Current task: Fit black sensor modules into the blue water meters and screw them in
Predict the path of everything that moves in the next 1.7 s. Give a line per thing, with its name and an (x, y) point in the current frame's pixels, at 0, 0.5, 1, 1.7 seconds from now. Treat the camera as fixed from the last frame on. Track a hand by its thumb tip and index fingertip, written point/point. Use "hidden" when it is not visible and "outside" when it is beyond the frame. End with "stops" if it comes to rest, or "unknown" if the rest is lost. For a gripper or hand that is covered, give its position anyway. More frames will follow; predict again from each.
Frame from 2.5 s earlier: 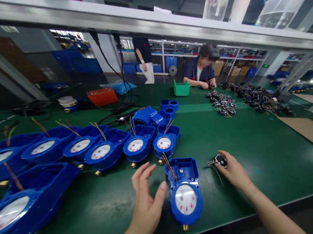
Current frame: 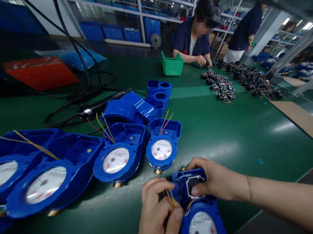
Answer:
blue water meter: (199, 208) (202, 219) (199, 230) outside
black sensor module with wires: (195, 186) (196, 188) (194, 188) (191, 194)
left hand: (179, 209)/(181, 212) (178, 213)/(184, 217) (172, 210)/(182, 208) (175, 227)/(170, 195)
right hand: (197, 195)/(190, 177) (192, 187)/(190, 176) (194, 189)/(186, 170) (203, 195)/(189, 182)

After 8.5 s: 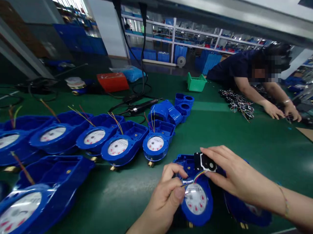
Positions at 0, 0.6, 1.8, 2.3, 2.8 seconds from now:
blue water meter: (194, 190) (181, 180) (188, 183) (192, 186) (190, 184)
black sensor module with wires: (205, 162) (196, 167) (194, 170) stops
left hand: (182, 190)/(184, 207) (176, 187)/(182, 211) (178, 192)/(181, 203) unknown
right hand: (209, 173)/(200, 154) (202, 174)/(189, 161) (193, 174)/(186, 161) (194, 175)/(187, 160) (193, 177)/(187, 163)

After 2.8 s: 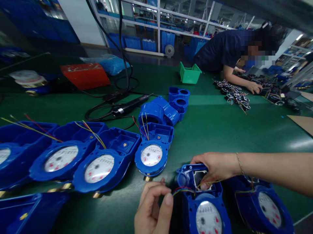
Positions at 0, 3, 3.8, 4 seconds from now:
blue water meter: (262, 203) (262, 203) (262, 203) (260, 185)
blue water meter: (203, 203) (193, 199) (191, 183) (191, 183)
black sensor module with wires: (202, 180) (194, 164) stops
black corded electric screwdriver: (129, 106) outside outside outside
left hand: (168, 197)/(170, 197) outside/(196, 213) unknown
right hand: (204, 192)/(193, 173) outside outside outside

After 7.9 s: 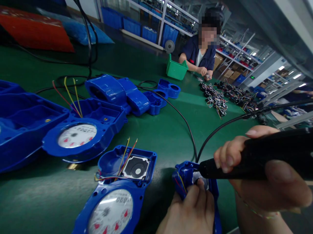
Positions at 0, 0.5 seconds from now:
black corded electric screwdriver: (267, 156) (260, 157)
right hand: (284, 170)/(258, 140) (286, 176)/(254, 136)

